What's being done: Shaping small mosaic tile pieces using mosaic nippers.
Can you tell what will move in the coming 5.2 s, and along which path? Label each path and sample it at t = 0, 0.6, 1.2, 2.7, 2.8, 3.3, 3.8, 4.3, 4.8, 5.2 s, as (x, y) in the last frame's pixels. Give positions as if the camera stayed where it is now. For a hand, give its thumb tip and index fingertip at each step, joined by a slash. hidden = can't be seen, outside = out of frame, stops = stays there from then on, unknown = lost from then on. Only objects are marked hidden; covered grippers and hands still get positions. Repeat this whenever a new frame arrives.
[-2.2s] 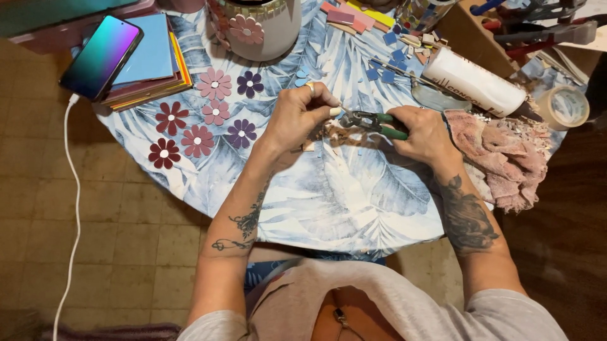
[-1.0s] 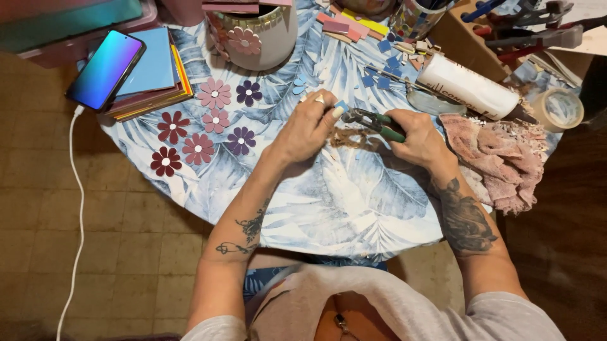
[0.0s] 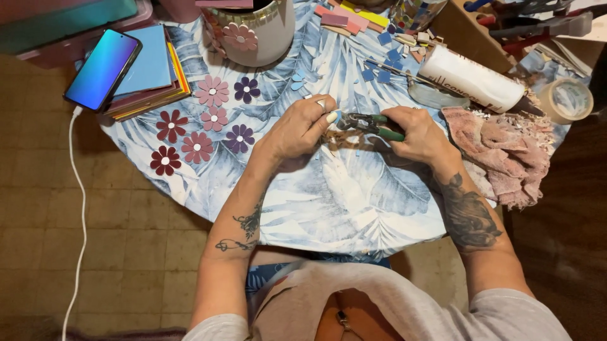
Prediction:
right hand: (380, 131)/(378, 117) (384, 129)/(385, 122) (381, 130)/(381, 119) (382, 129)/(389, 124) (382, 129)/(385, 119) (381, 127)/(388, 125) (384, 132)/(382, 111) (383, 129)/(385, 114) (383, 127)/(393, 126) (383, 131)/(383, 112)

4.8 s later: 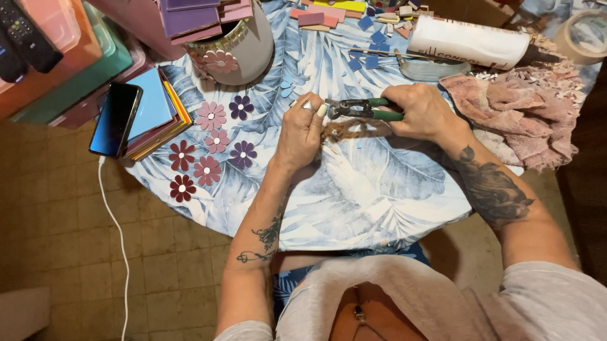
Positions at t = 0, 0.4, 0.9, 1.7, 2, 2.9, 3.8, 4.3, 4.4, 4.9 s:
green-handled mosaic nippers: (366, 109) (365, 109) (366, 110) (367, 109) (368, 105) (366, 103) (374, 115) stops
small light blue tile piece: (327, 107) (327, 108) (326, 108) (327, 110) (324, 104) (324, 108) (357, 119) (352, 130) (353, 130) (350, 124)
left hand: (322, 105)/(323, 119) (323, 108)/(323, 119) (322, 108)/(322, 120) (322, 107)/(323, 120) (321, 105)/(325, 117) (320, 107)/(323, 117) (353, 125)/(359, 140) (350, 127)/(347, 148) (351, 125)/(344, 148) (353, 127)/(352, 143)
right hand: (380, 113)/(391, 110) (380, 118)/(377, 98) (380, 115)/(388, 110) (381, 114)/(388, 108) (383, 115)/(378, 97) (384, 116)/(376, 96) (358, 126)/(361, 105) (361, 129)/(359, 112) (358, 128)/(358, 113) (357, 133)/(358, 112)

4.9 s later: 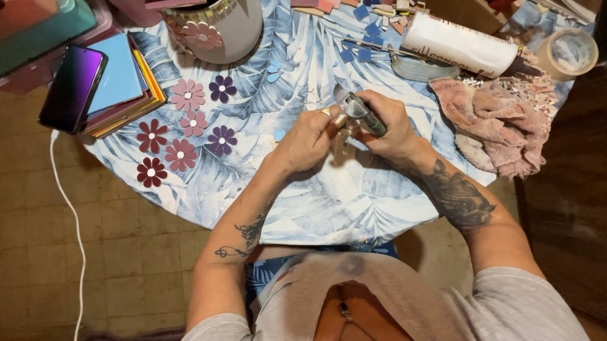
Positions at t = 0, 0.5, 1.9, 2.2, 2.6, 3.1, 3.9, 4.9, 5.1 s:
green-handled mosaic nippers: (362, 111) (353, 100) (351, 108) (352, 109) (353, 109) (353, 108) (362, 89) (357, 89) (356, 89)
small light blue tile piece: (340, 116) (306, 90) (312, 101) (313, 101) (313, 101) (313, 103) (311, 92) (302, 85) (301, 85)
left hand: (344, 120)/(341, 136) (299, 93)/(305, 105) (306, 98)/(310, 108) (308, 99)/(309, 108) (308, 98)/(308, 110) (307, 99)/(309, 110) (309, 94)/(310, 107) (293, 97)/(303, 74) (292, 97)/(304, 74)
right hand: (346, 126)/(349, 104) (365, 114)/(361, 94) (362, 117)/(359, 100) (362, 116)/(360, 102) (363, 115)/(360, 100) (365, 115)/(365, 105) (374, 105)/(368, 91) (369, 104)/(368, 87) (368, 104)/(367, 88)

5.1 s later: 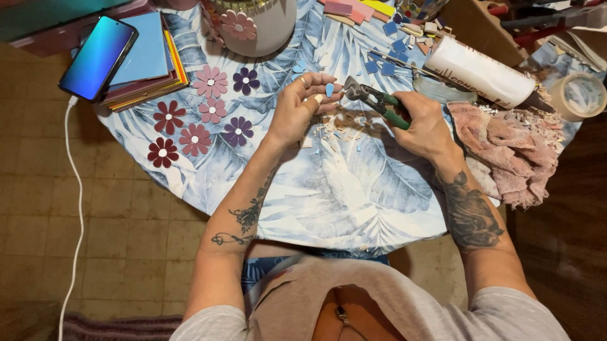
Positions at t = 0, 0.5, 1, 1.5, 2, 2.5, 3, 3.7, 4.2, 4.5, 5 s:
green-handled mosaic nippers: (378, 101) (380, 101) (380, 120) (385, 119) (377, 105) (370, 114) (373, 116) (373, 118) (371, 125) (372, 127) (393, 97)
small light blue tile piece: (329, 89) (331, 91) (356, 125) (361, 122) (336, 94) (337, 98) (339, 102) (338, 106) (339, 117) (338, 119) (339, 96)
left hand: (318, 99)/(333, 78) (328, 101)/(335, 82) (356, 130)/(351, 110) (364, 124)/(370, 128) (331, 92)/(334, 103) (332, 95)/(330, 108) (335, 99)/(331, 112) (335, 100)/(333, 113) (332, 114)/(335, 119) (333, 114)/(341, 118) (331, 90)/(344, 97)
right hand: (388, 117)/(390, 101) (388, 115)/(390, 99) (370, 125)/(373, 107) (369, 126)/(380, 105) (391, 119)/(388, 102) (386, 131)/(380, 108) (386, 131)/(381, 113) (385, 128)/(384, 118) (386, 133)/(381, 116) (385, 133)/(381, 120) (395, 119)/(392, 101)

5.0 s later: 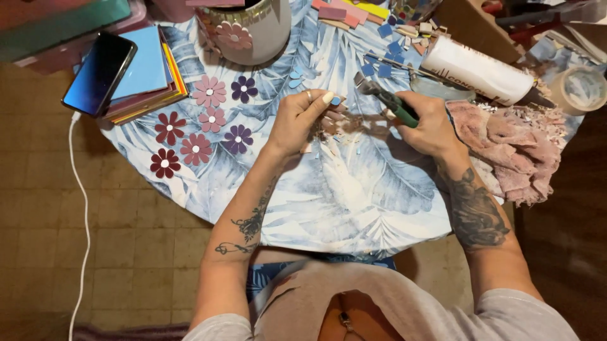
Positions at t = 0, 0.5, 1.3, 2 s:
small light blue tile piece: (336, 100) (314, 86) hidden hidden
left hand: (328, 96)/(340, 101) (312, 92)/(320, 90) (304, 79)/(305, 79) (309, 68)/(299, 68)

